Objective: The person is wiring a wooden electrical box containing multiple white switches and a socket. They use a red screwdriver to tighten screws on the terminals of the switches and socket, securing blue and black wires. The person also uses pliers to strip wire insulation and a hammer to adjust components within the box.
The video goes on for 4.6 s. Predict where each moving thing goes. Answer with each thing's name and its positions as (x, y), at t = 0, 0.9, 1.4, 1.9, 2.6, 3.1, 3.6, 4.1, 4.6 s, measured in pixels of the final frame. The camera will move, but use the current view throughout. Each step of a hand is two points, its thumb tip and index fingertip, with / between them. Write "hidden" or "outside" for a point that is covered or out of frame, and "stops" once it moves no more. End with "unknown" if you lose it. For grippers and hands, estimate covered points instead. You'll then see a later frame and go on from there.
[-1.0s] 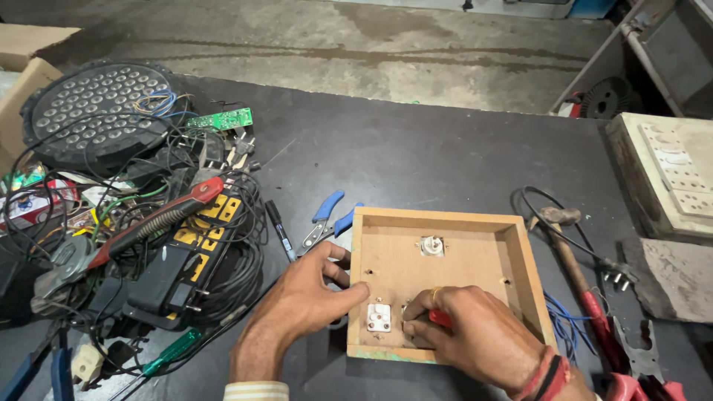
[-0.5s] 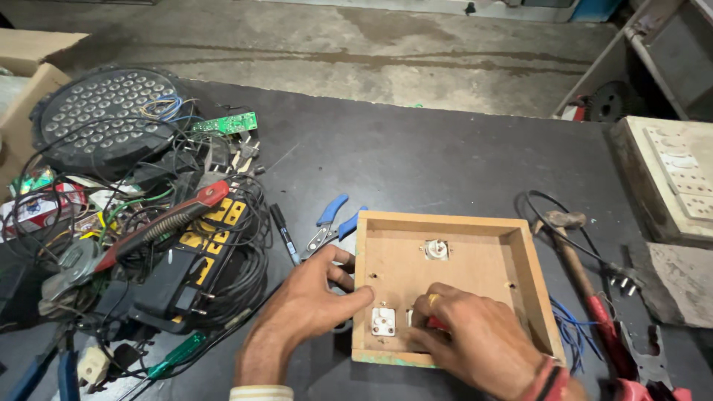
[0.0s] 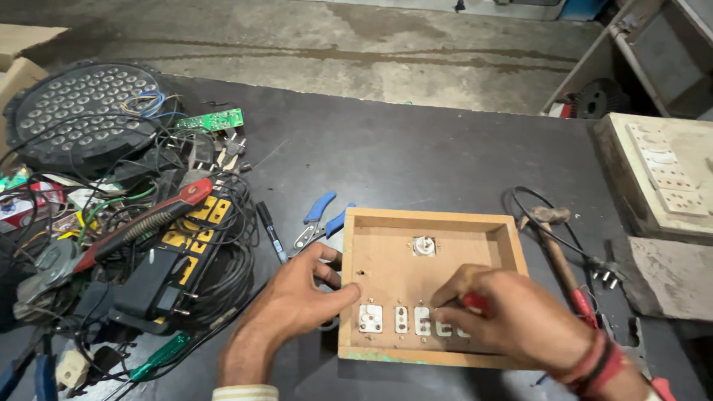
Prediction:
red screwdriver: (472, 302) (450, 306) (446, 318) (494, 296) (470, 312) (470, 317) (504, 298) (487, 307) (484, 318)
right hand: (439, 321)/(439, 309) (422, 314)/(443, 311) (422, 336)/(434, 324) (460, 311)/(461, 301) (446, 337)/(456, 332) (446, 337)/(461, 332) (470, 311)/(470, 302) (459, 316)/(476, 313) (462, 335)/(479, 334)

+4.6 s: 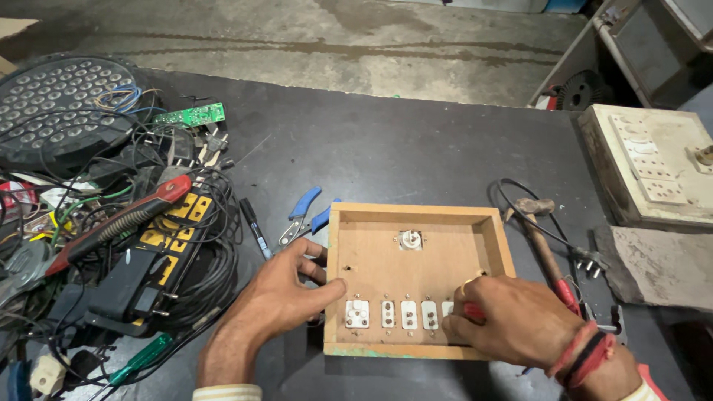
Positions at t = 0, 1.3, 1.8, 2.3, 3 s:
wooden switch box: (421, 280) (424, 280) (424, 282) (423, 281) (450, 231)
red screwdriver: (472, 312) (496, 284) (441, 304) (543, 252) (598, 242)
left hand: (343, 284)/(321, 259) (346, 284)/(321, 258) (345, 285)/(322, 259) (348, 286)/(322, 259) (346, 229)/(322, 195)
right hand: (450, 329)/(467, 328) (472, 296)/(476, 293) (429, 312)/(410, 302) (502, 255)/(526, 242) (528, 243)/(528, 206)

